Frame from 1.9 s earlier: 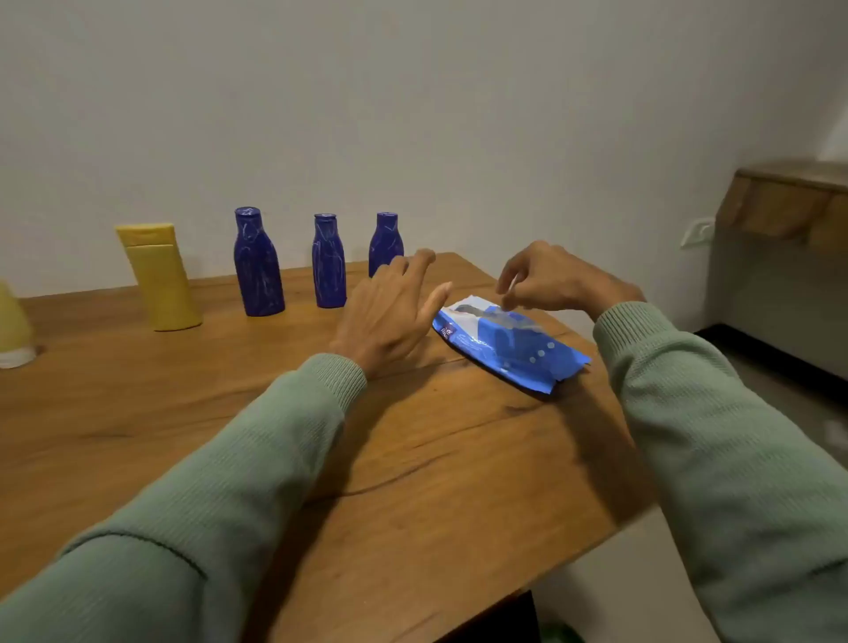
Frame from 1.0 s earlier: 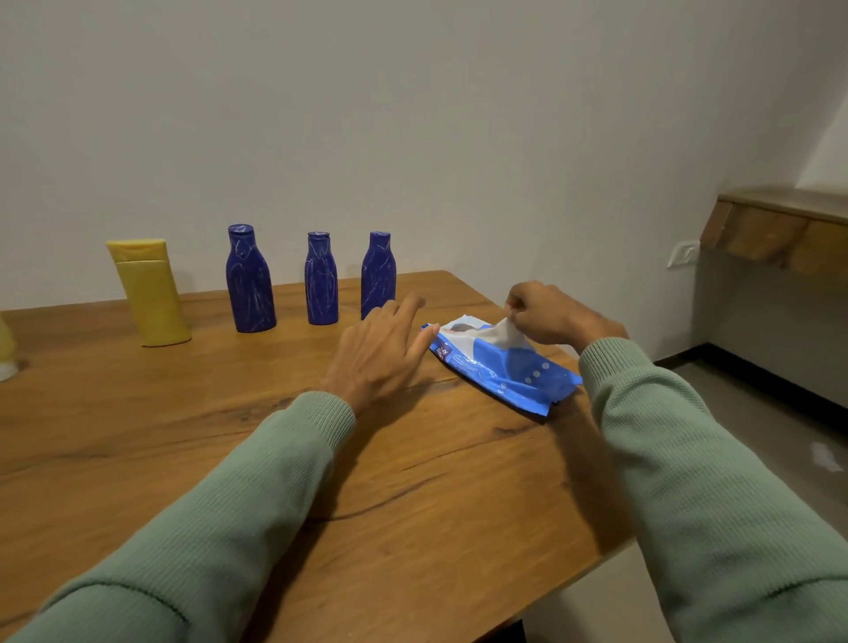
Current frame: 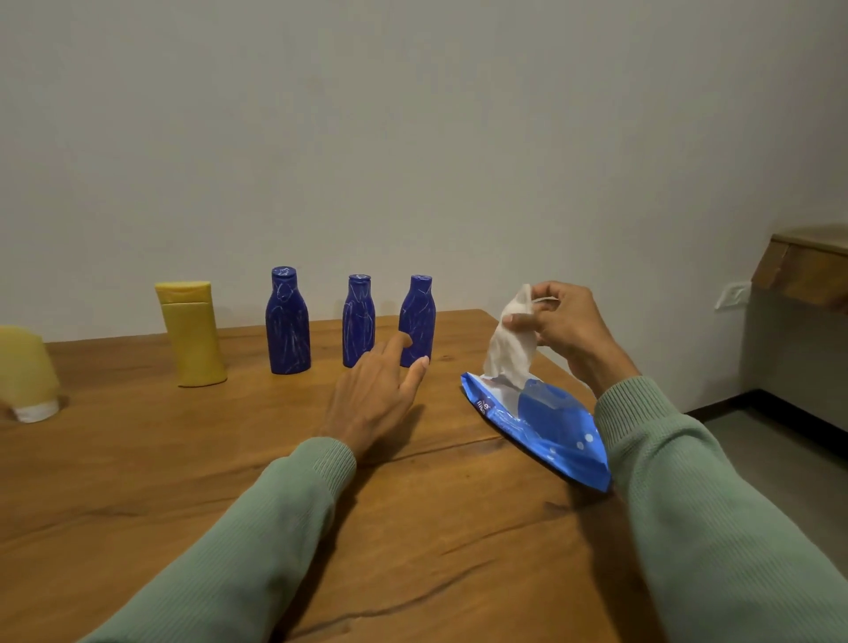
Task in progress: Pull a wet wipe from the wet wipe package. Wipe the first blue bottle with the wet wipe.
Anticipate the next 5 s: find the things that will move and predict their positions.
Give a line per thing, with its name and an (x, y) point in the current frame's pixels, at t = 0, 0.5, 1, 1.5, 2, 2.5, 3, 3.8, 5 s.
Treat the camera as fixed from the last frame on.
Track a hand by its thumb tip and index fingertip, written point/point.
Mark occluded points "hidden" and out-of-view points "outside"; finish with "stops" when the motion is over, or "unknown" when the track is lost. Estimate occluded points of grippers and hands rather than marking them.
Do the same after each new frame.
white wet wipe: (511, 339) (502, 352) (498, 357) (491, 353) (440, 357) (341, 394) (264, 468) (247, 508) (105, 629)
blue bottle: (417, 321) (417, 321) (419, 318) (422, 320) (377, 316) (203, 368) (89, 449) (69, 509) (63, 498)
left hand: (424, 354)/(410, 335) (417, 350)/(400, 317) (423, 352)/(398, 316) (423, 350)/(408, 329) (393, 347)/(374, 328) (244, 396)/(237, 369) (166, 471)/(185, 427) (92, 450)/(222, 469) (80, 460)/(220, 459)
right hand: (504, 322)/(516, 303) (502, 319)/(506, 308) (503, 327)/(506, 315) (490, 336)/(498, 315) (444, 326)/(448, 317) (341, 362)/(359, 332) (259, 435)/(253, 408) (233, 451)/(229, 431) (102, 619)/(86, 572)

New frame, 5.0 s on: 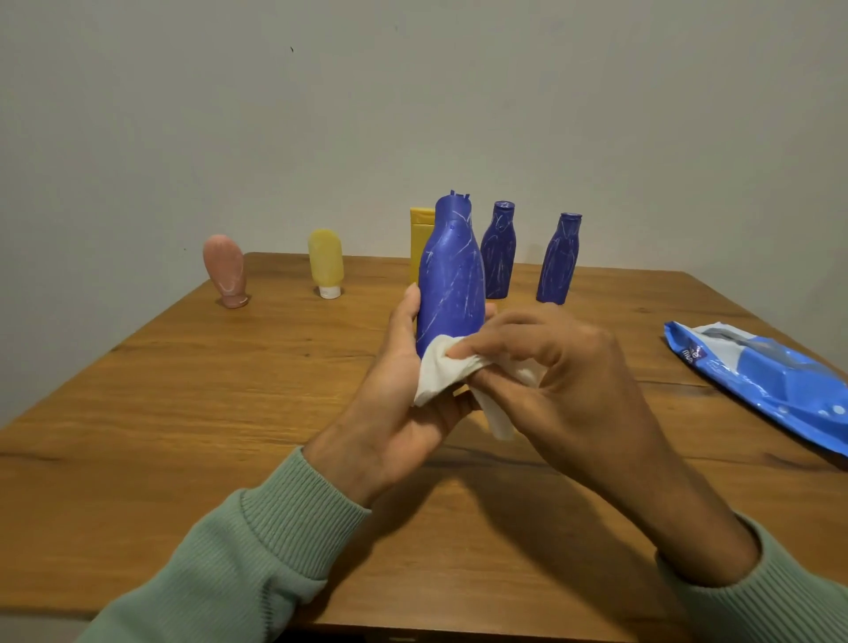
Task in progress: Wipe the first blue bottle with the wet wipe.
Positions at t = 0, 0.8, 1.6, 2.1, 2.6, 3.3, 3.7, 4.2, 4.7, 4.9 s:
white wet wipe: (457, 371) (467, 362) (481, 344) (497, 328) (466, 370) (487, 346) (495, 325) (501, 334) (500, 339) (510, 326)
blue bottle: (450, 285) (482, 293) (469, 288) (469, 286) (480, 291) (500, 296) (501, 312) (483, 298) (482, 299) (485, 306)
left hand: (425, 286)/(496, 310) (448, 307)/(511, 322) (430, 299)/(501, 309) (432, 298)/(503, 305) (447, 308)/(504, 321) (466, 319)/(531, 326) (473, 315)/(535, 324) (451, 303)/(526, 322) (448, 307)/(526, 329) (452, 305)/(531, 329)
right hand: (458, 364)/(447, 337) (468, 356)/(450, 331) (489, 336)/(474, 312) (507, 313)/(495, 290) (461, 355)/(443, 339) (498, 324)/(481, 306) (510, 310)/(496, 287) (505, 320)/(493, 295) (507, 324)/(496, 303) (510, 311)/(504, 295)

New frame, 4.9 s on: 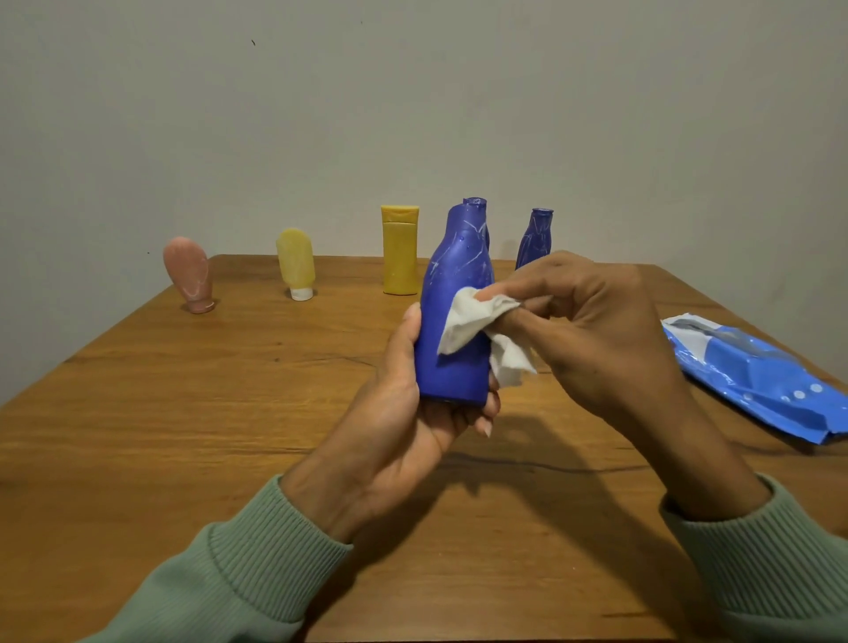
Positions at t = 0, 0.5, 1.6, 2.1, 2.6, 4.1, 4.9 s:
white wet wipe: (480, 325) (480, 352) (467, 338) (472, 313) (462, 340) (498, 314) (516, 298)
blue bottle: (454, 305) (455, 303) (474, 309) (483, 329) (482, 327) (463, 310) (485, 326)
left hand: (421, 304)/(501, 327) (422, 307)/(503, 335) (439, 309)/(490, 338) (460, 330)/(498, 364) (457, 332)/(494, 361) (433, 306)/(516, 331) (449, 318)/(536, 357)
right hand: (478, 309)/(473, 293) (481, 332)/(472, 314) (468, 321)/(458, 302) (486, 305)/(468, 282) (469, 340)/(452, 317) (509, 302)/(497, 281) (528, 283)/(515, 264)

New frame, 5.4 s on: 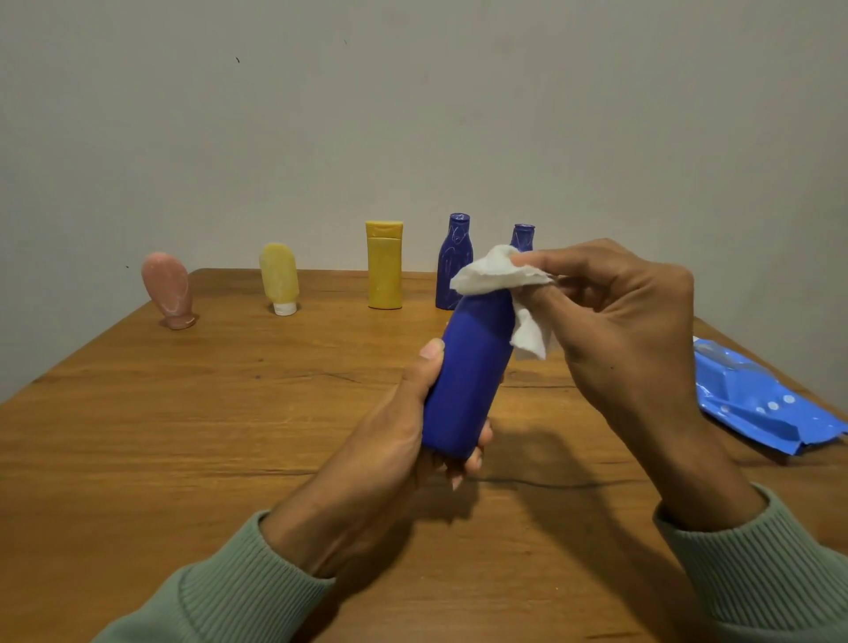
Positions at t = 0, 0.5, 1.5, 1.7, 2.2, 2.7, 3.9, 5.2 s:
white wet wipe: (505, 281) (512, 274) (517, 278) (495, 330) (465, 353) (480, 314) (449, 353) (448, 394)
blue bottle: (473, 357) (480, 359) (473, 349) (455, 336) (444, 332) (460, 347) (447, 341) (454, 326)
left hand: (446, 333)/(498, 385) (459, 360)/(490, 401) (434, 336)/(528, 376) (423, 327)/(511, 363) (415, 328)/(501, 360) (428, 337)/(500, 375) (422, 333)/(485, 360) (430, 367)/(460, 363)
right hand: (518, 268)/(520, 243) (523, 270)/(530, 243) (528, 274)/(522, 253) (500, 320)/(490, 298) (473, 349)/(459, 326) (486, 309)/(481, 283) (450, 347)/(440, 328) (447, 395)/(429, 370)

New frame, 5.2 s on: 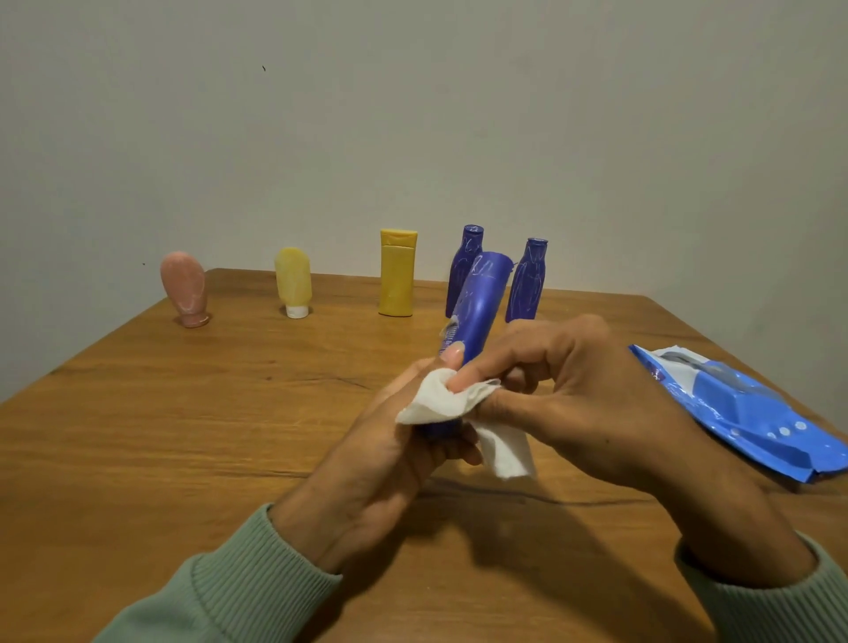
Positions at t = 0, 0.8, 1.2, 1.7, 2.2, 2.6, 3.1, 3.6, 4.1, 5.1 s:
white wet wipe: (460, 406) (505, 399) (507, 397) (476, 414) (420, 424) (428, 405) (444, 361) (454, 356) (487, 321) (511, 303)
blue bottle: (466, 338) (421, 359) (428, 355) (441, 355) (439, 345) (460, 342) (470, 369) (478, 381) (484, 386) (483, 389)
left hand: (441, 377)/(471, 375) (472, 386)/(468, 349) (427, 326)/(470, 352) (417, 335)/(488, 348) (411, 335)/(484, 372) (408, 338)/(486, 373) (452, 366)/(505, 394) (467, 360)/(511, 401) (472, 358)/(514, 409) (467, 347)/(536, 400)
right hand: (459, 407)/(443, 381) (506, 394)/(489, 379) (507, 390)/(489, 375) (479, 410)/(460, 390) (421, 410)/(401, 391) (429, 402)/(411, 383) (452, 364)/(443, 344) (478, 354)/(461, 333) (503, 322)/(492, 302) (521, 300)/(518, 280)

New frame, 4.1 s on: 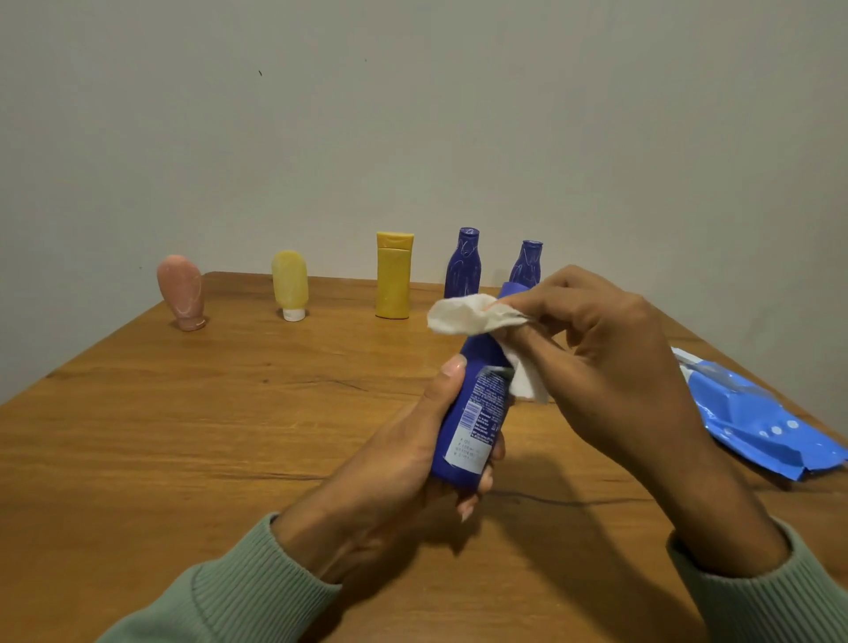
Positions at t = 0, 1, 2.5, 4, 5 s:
white wet wipe: (482, 322) (505, 305) (466, 395) (475, 356) (492, 329)
blue bottle: (480, 387) (478, 390) (429, 354) (479, 396) (440, 353)
left hand: (468, 359)/(510, 410) (462, 349)/(531, 400) (410, 328)/(492, 354) (472, 368)/(497, 413) (418, 332)/(480, 358)
right hand: (498, 323)/(487, 304) (515, 301)/(512, 282) (471, 387)/(454, 372) (492, 350)/(487, 324) (494, 335)/(491, 323)

